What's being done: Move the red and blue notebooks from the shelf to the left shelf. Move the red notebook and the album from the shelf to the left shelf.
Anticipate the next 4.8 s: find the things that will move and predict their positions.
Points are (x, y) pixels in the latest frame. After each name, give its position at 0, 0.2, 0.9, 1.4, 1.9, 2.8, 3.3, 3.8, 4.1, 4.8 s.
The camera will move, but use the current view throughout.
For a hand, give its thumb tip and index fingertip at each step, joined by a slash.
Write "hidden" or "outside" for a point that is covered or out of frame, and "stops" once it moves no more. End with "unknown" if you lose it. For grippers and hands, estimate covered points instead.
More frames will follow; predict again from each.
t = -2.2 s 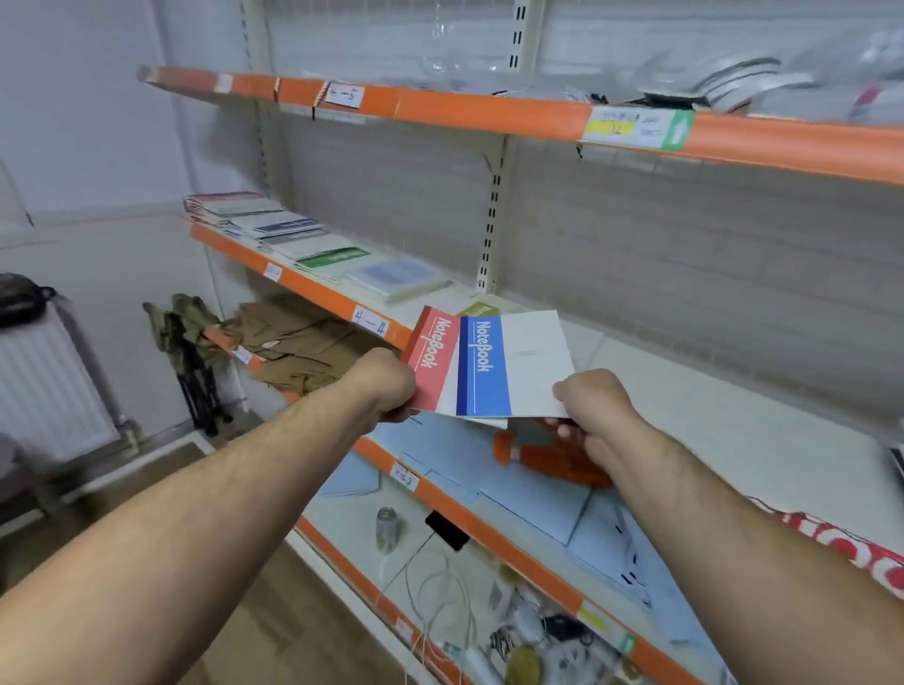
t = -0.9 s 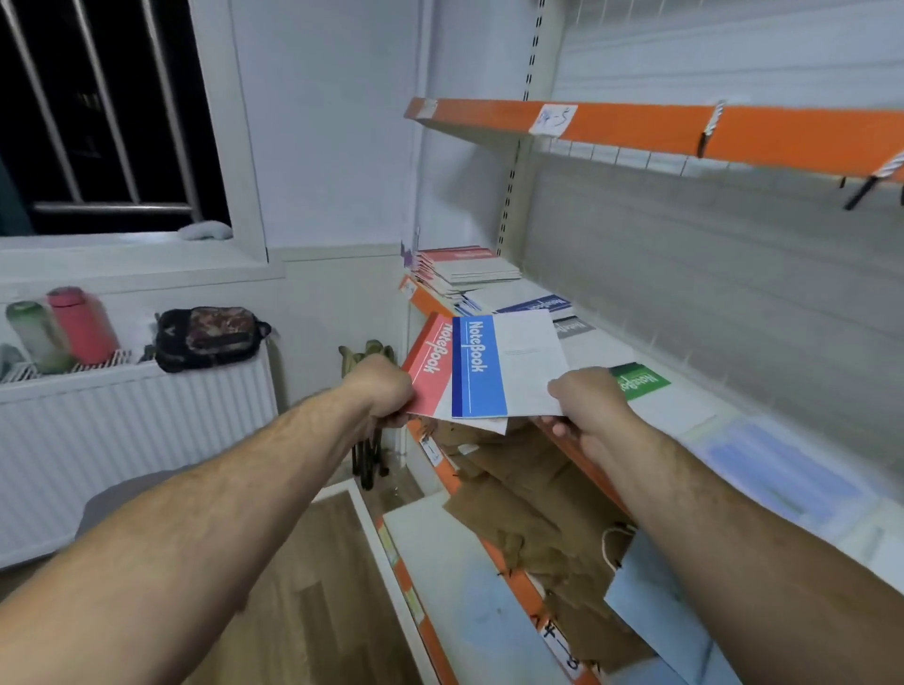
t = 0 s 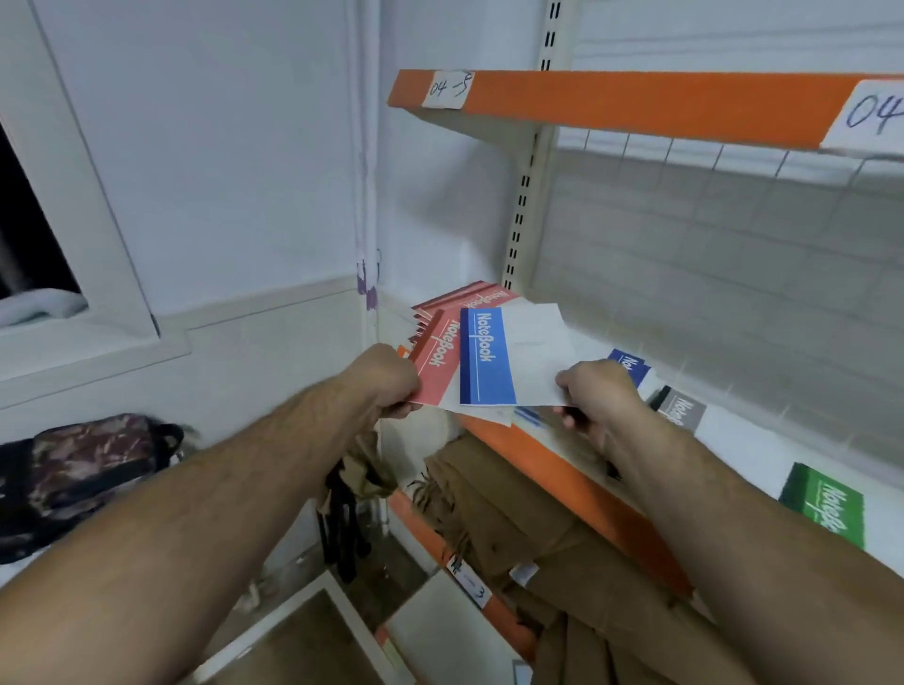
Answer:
red and white notebook: (446, 362) (460, 331) (480, 305) (479, 307) (492, 295) (482, 295) (471, 302) hidden hidden hidden
blue and white notebook: (516, 354) (531, 340) (599, 348) (610, 367) (650, 400) (625, 413) (621, 392) (621, 392) (621, 392) hidden
left hand: (420, 376)/(418, 382) (427, 339)/(429, 342) (454, 300)/(446, 283) (456, 305)/(450, 280) (507, 306)/(513, 282) (527, 322)/(526, 293) (604, 387)/(637, 359) (796, 641)/(884, 603) outside unknown
right hand: (569, 391)/(559, 394) (569, 358)/(562, 359) (559, 332)/(555, 331) (552, 343)/(555, 343) (616, 382)/(613, 378) (587, 381)/(617, 384) (610, 413)/(685, 406) outside outside unknown

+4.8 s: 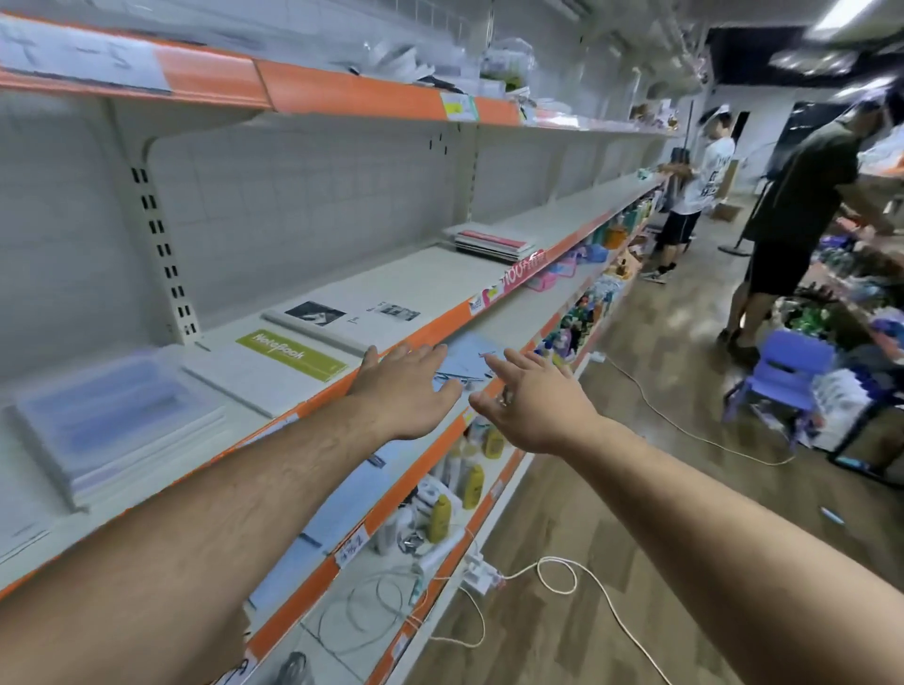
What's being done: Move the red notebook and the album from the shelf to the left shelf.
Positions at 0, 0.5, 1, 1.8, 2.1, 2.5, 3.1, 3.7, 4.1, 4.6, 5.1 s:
red and white notebook: (496, 236) (496, 236) (496, 236) (496, 236) (496, 236) (496, 240) (495, 235) (500, 226) (495, 233) (492, 222) (491, 217)
white album with black-and-white photos: hidden hidden hidden (487, 221) (487, 221) (487, 221) (487, 221) (499, 236) (495, 237) (491, 231) (478, 237)
left hand: (458, 373)/(443, 338) (531, 307)/(521, 288) (572, 273)/(555, 261) (520, 235)/(501, 232) (514, 234)/(499, 237) (516, 238)/(494, 237) (520, 237)/(491, 238) (517, 236)/(493, 241) (503, 242)/(499, 241) (492, 234)/(495, 228) (487, 244)/(482, 248)
right hand: (469, 388)/(486, 346) (540, 318)/(553, 294) (587, 281)/(586, 265) (532, 234)/(529, 229) (517, 231)/(521, 233) (514, 238)/(521, 233) (516, 228)/(520, 226) (523, 217)/(525, 217) (521, 226)/(522, 227) (520, 217)/(517, 219) (519, 214)/(519, 214)

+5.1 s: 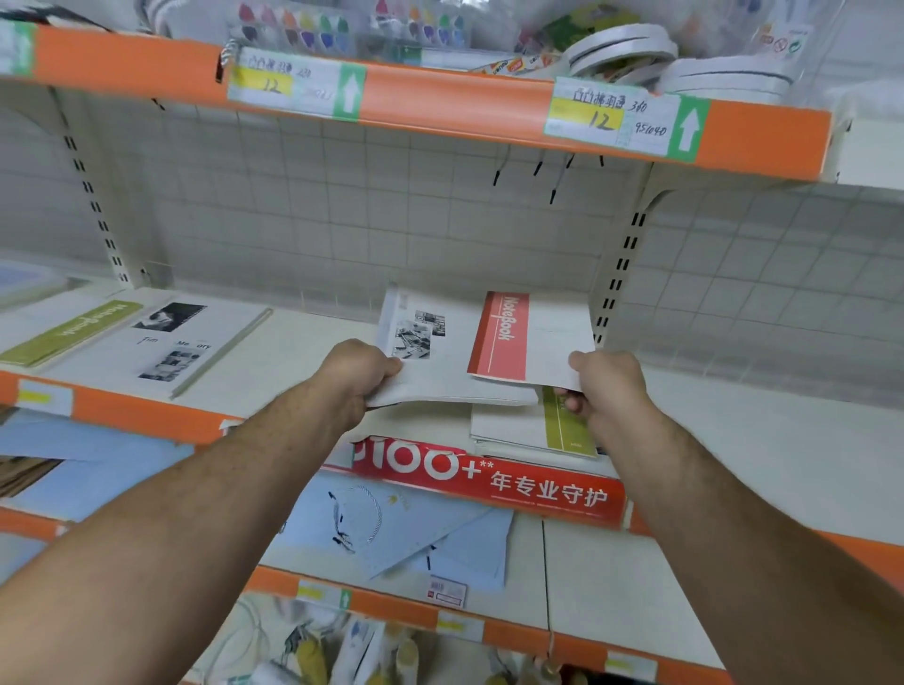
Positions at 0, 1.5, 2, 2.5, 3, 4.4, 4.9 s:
red and white notebook: (531, 339) (212, 300) (216, 292) (208, 307) (181, 311) outside outside
white album with black-and-white photos: (446, 353) (140, 335) (158, 340) (138, 348) (105, 354) (77, 320) (77, 320)
left hand: (396, 367)/(390, 370) (89, 331)/(80, 329) (99, 337)/(82, 335) (91, 339)/(74, 338) (72, 318)/(59, 323) outside outside
right hand: (573, 365)/(567, 364) (223, 313)/(208, 312) (212, 300)/(201, 299) (192, 316)/(187, 317) (156, 323)/(149, 322) outside outside

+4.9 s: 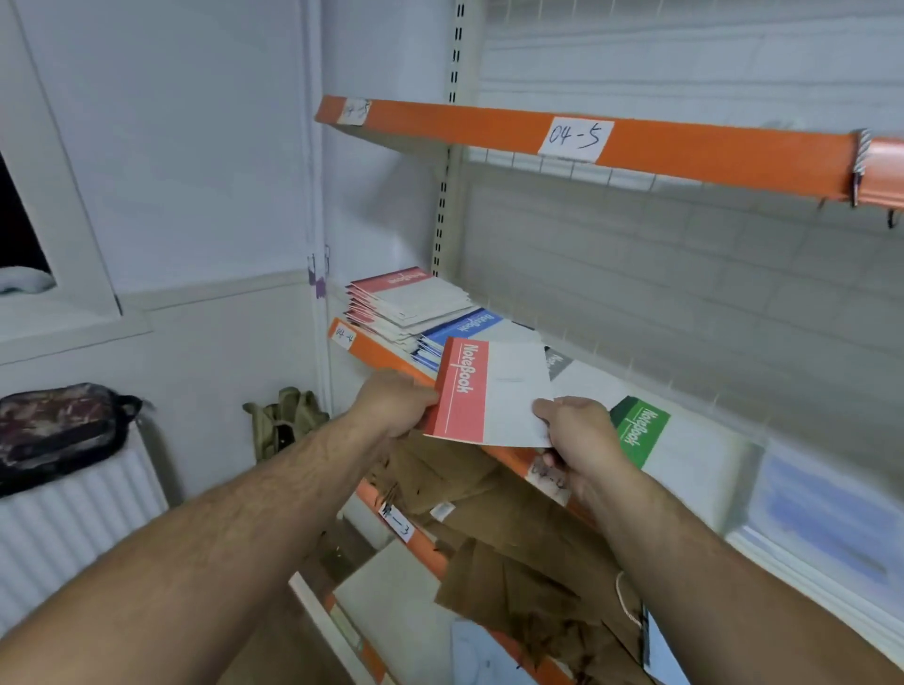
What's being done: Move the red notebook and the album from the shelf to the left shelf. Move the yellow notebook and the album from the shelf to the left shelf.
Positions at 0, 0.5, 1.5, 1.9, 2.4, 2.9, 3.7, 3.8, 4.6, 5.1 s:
red and white notebook: (489, 391) (434, 322) (423, 303) (423, 307) (419, 296) (419, 296) hidden hidden hidden hidden
left hand: (445, 389)/(441, 396) (389, 311)/(386, 320) (380, 275)/(369, 280) (375, 277)/(380, 281) (414, 291)/(433, 275) (566, 438)/(599, 408) unknown
right hand: (536, 409)/(539, 422) (462, 329)/(465, 334) (408, 294)/(430, 294) (407, 295)/(425, 296) (423, 302)/(464, 303) (571, 470)/(651, 460) unknown

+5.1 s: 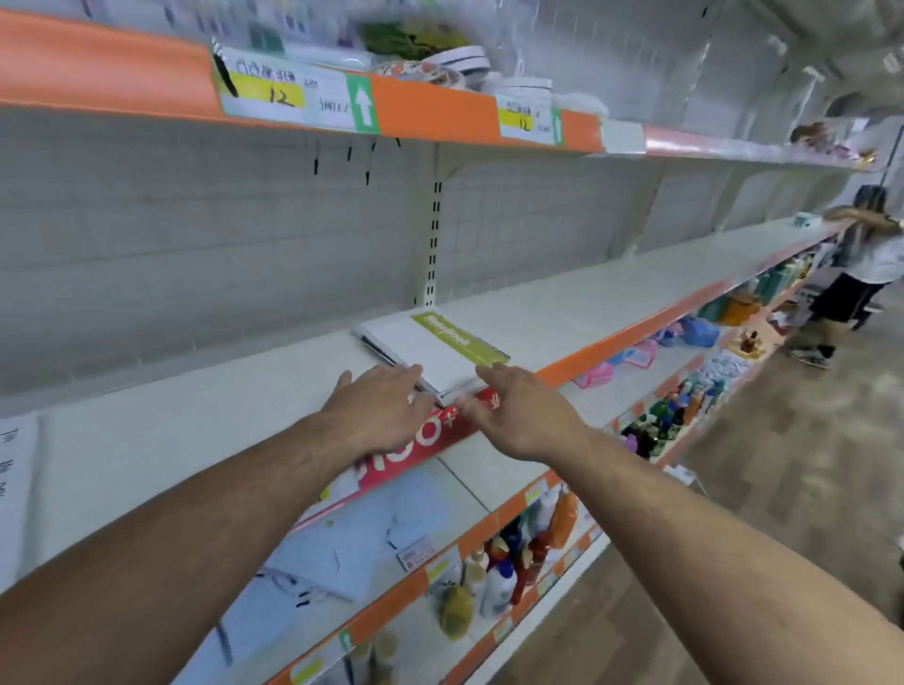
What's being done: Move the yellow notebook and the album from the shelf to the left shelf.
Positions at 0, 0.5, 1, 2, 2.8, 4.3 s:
yellow and white notebook: (438, 349) (438, 349) (436, 348) (470, 313) (467, 326) outside
pale blue album: hidden hidden hidden (448, 341) (445, 339) outside
left hand: (426, 389)/(420, 363) (438, 363)/(419, 349) (442, 365)/(420, 349) (455, 363)/(409, 354) (429, 364)/(421, 362) outside
right hand: (456, 397)/(479, 368) (456, 343)/(482, 344) (459, 356)/(467, 349) (496, 312)/(498, 311) (497, 320)/(499, 322) (51, 576)/(31, 583)

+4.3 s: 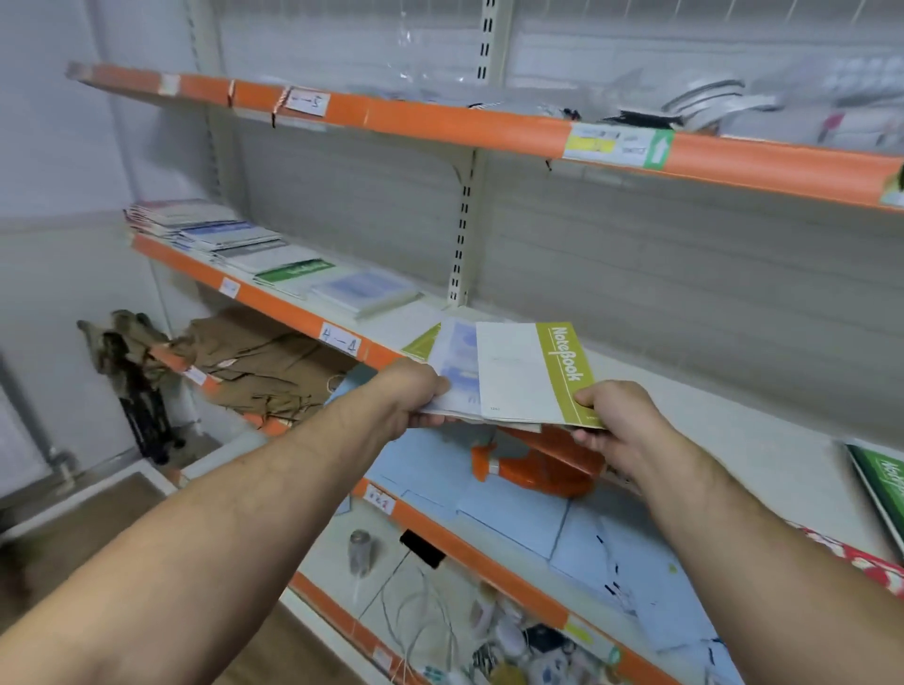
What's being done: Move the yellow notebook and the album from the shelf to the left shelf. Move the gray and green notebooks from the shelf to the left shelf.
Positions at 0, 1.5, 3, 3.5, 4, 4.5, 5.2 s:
yellow and white notebook: (534, 373) (381, 261) (384, 278) (386, 305) (390, 307) (382, 305) (382, 305)
pale blue album: (458, 370) (349, 275) (357, 278) (352, 272) stops
left hand: (446, 382)/(443, 384) (339, 272)/(338, 278) (353, 265)/(357, 255) (369, 278)/(372, 268) (383, 289)/(382, 283) (424, 302)/(440, 285) (435, 355)/(469, 337)
right hand: (577, 402)/(573, 397) (409, 279)/(408, 277) (420, 310)/(415, 308) (421, 333)/(423, 332) (421, 333)/(432, 331) (431, 328)/(462, 336) (425, 372)/(482, 383)

